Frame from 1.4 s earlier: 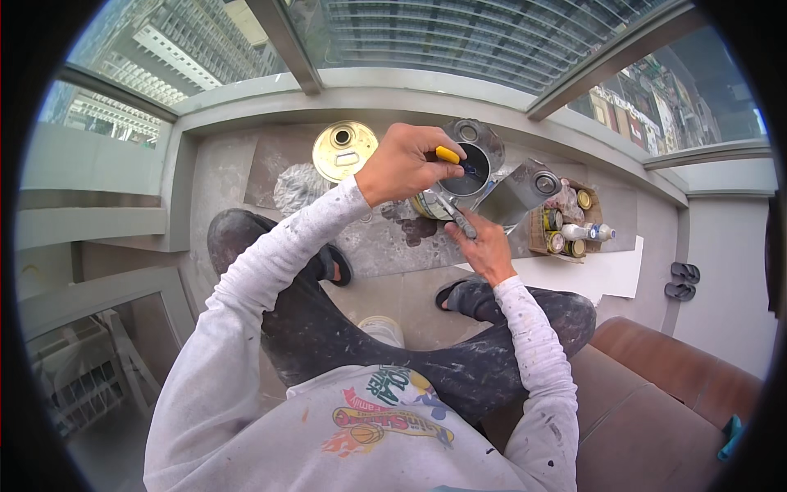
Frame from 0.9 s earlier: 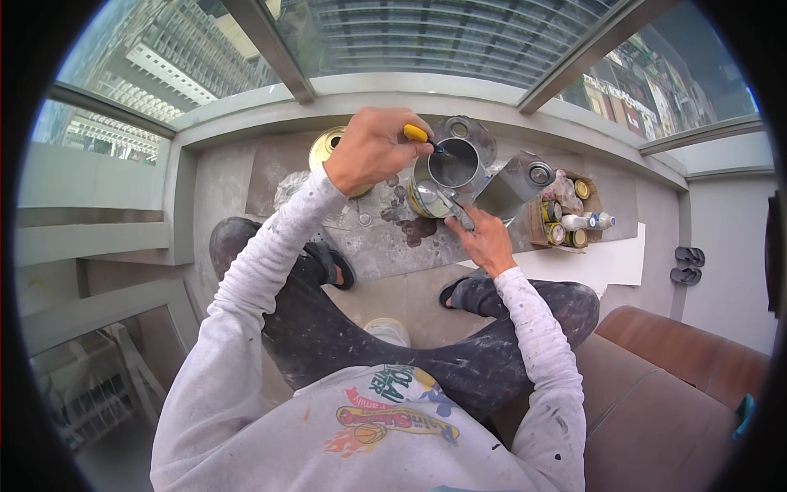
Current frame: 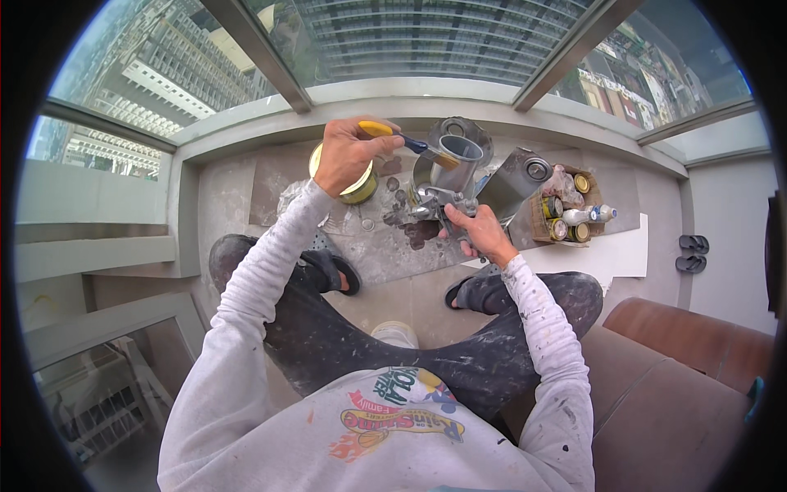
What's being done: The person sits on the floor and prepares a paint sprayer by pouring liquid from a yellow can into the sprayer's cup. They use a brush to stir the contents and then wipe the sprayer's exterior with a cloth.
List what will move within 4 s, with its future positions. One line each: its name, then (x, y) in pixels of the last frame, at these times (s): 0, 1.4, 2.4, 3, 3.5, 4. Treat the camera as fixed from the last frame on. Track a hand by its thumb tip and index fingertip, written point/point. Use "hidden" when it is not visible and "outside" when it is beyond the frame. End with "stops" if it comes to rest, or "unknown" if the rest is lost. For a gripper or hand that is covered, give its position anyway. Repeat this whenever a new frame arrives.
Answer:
yellow and blue paintbrush: (411, 144) (398, 155) (406, 151) (393, 141) (384, 148) (386, 145)
metal spray gun with cup: (449, 191) (473, 186) (498, 180) (502, 179) (501, 171) (510, 171)
left hand: (399, 142)/(399, 131) (394, 152)/(394, 141) (391, 138)/(391, 135) (382, 135)/(381, 133) (383, 141)/(378, 135) (387, 140)/(380, 136)
right hand: (447, 207)/(449, 226) (470, 205)/(461, 208) (487, 212)/(480, 211) (489, 211)/(483, 202) (486, 199)/(491, 203) (490, 193)/(504, 201)

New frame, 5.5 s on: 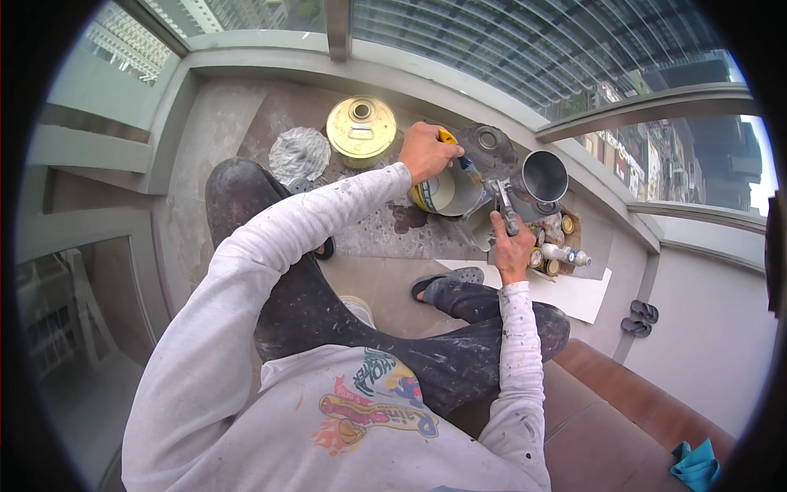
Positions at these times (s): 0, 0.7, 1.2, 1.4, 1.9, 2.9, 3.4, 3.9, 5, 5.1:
yellow and blue paintbrush: (462, 159) (464, 147) (479, 113) (505, 150) (502, 152) (486, 158) (481, 172) (492, 145) (415, 107) (387, 102)
metal spray gun with cup: (521, 197) (525, 199) (511, 196) (496, 199) (483, 200) (472, 197) (462, 192) (469, 189) (507, 190) (513, 189)
left hand: (460, 145)/(452, 147) (459, 136)/(453, 138) (473, 106)/(467, 102) (502, 151)/(501, 139) (495, 162)/(500, 146) (476, 163)/(481, 153) (469, 168)/(476, 157) (473, 136)/(475, 124) (401, 92)/(396, 88) (377, 88)/(373, 87)
right hand: (493, 213)/(502, 210) (497, 214)/(505, 221) (488, 218)/(497, 211) (478, 225)/(483, 215) (472, 228)/(479, 217) (467, 226)/(482, 213) (465, 228)/(477, 216) (466, 226)/(471, 217) (489, 213)/(485, 219) (493, 209)/(490, 215)

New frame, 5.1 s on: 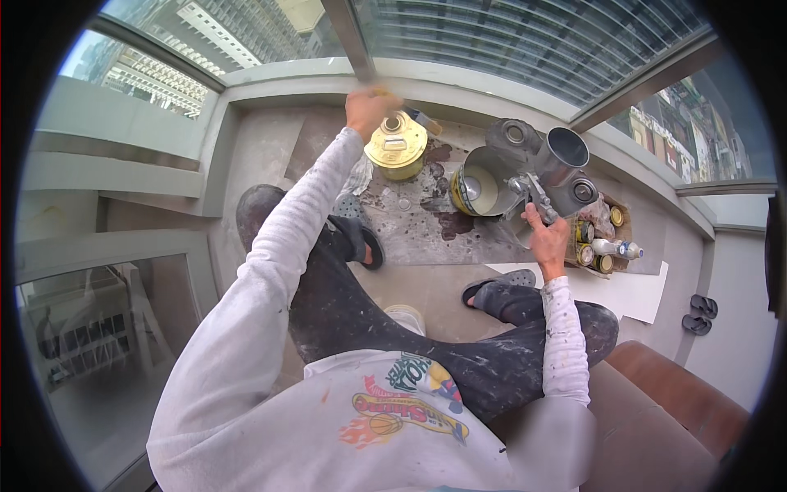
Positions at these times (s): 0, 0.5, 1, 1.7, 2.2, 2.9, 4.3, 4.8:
yellow and blue paintbrush: (408, 111) (394, 135) stops
metal spray gun with cup: (547, 181) (551, 180) (551, 181) (546, 189) (552, 184) (563, 194) (551, 191) (509, 198)
crumpled white cloth: (359, 177) (359, 177) (350, 166) (340, 151) (325, 73) (471, 173) (456, 156) (500, 155)
left hand: (400, 100)/(397, 99) (378, 132)/(375, 136) (339, 156)/(333, 160) (323, 160)/(316, 162) (328, 56)/(354, 45) (483, 130)/(508, 142) (474, 120)/(494, 126) (502, 168)/(498, 154)
right hand: (529, 204)/(529, 211) (531, 202)/(535, 207) (530, 206)/(537, 216) (526, 215)/(533, 222) (530, 214)/(539, 206) (561, 236)/(577, 232) (545, 231)/(554, 219) (518, 245)/(542, 190)

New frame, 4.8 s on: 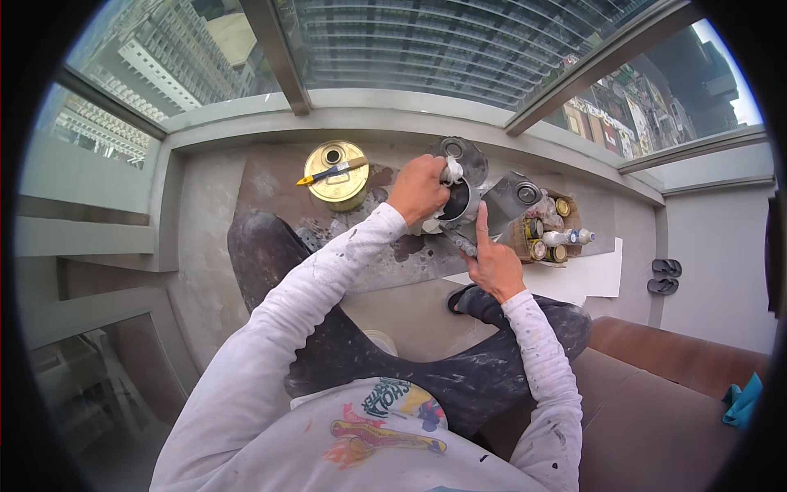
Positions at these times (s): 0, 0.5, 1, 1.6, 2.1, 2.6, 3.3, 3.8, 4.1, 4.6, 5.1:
metal spray gun with cup: (456, 214) (483, 216) (477, 221) (474, 223) (472, 225) (475, 232) (483, 217) (496, 205) (508, 206) (514, 201) (499, 198)
crumpled white cloth: (445, 184) (443, 237) (448, 182) (462, 201) (438, 205) (481, 205) (434, 209) (425, 184) (422, 191) (445, 212) (455, 237)
left hand: (446, 187)/(440, 174) (459, 205)/(457, 192) (463, 171)/(465, 171) (486, 245)/(483, 221) (462, 177)/(461, 189) (481, 246)/(489, 192) (431, 165)/(435, 183) (394, 139)/(422, 141) (405, 142)/(432, 153) (435, 153)/(461, 170) (473, 204)/(472, 194)
right hand: (472, 256)/(487, 202) (489, 252)/(519, 199) (483, 253)/(515, 198) (477, 253)/(487, 215) (486, 252)/(511, 196) (486, 252)/(504, 195) (489, 244)/(523, 190) (473, 242)/(498, 201) (493, 231)/(501, 204) (500, 221)/(504, 207) (506, 206)/(486, 204)

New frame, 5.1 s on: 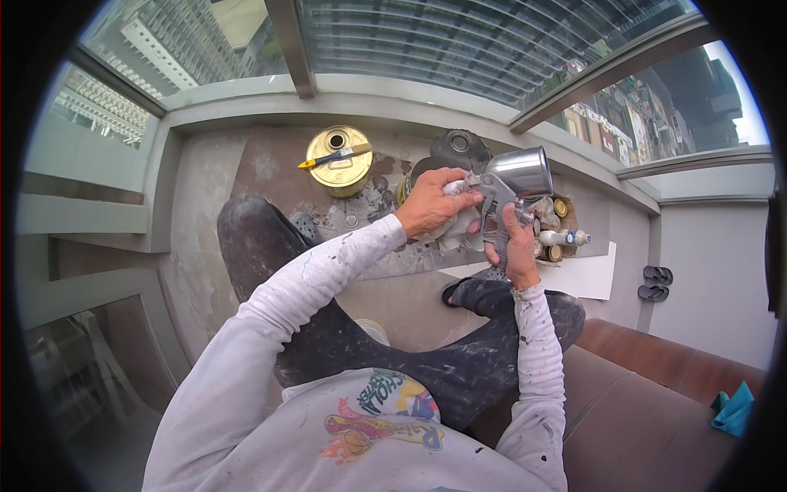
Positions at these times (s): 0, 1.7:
metal spray gun with cup: (504, 192) (484, 162)
crumpled white cloth: (457, 228) (469, 197)
left hand: (478, 196)/(476, 186) (472, 213)/(494, 190)
right hand: (511, 201)/(489, 197) (517, 184)/(488, 166)

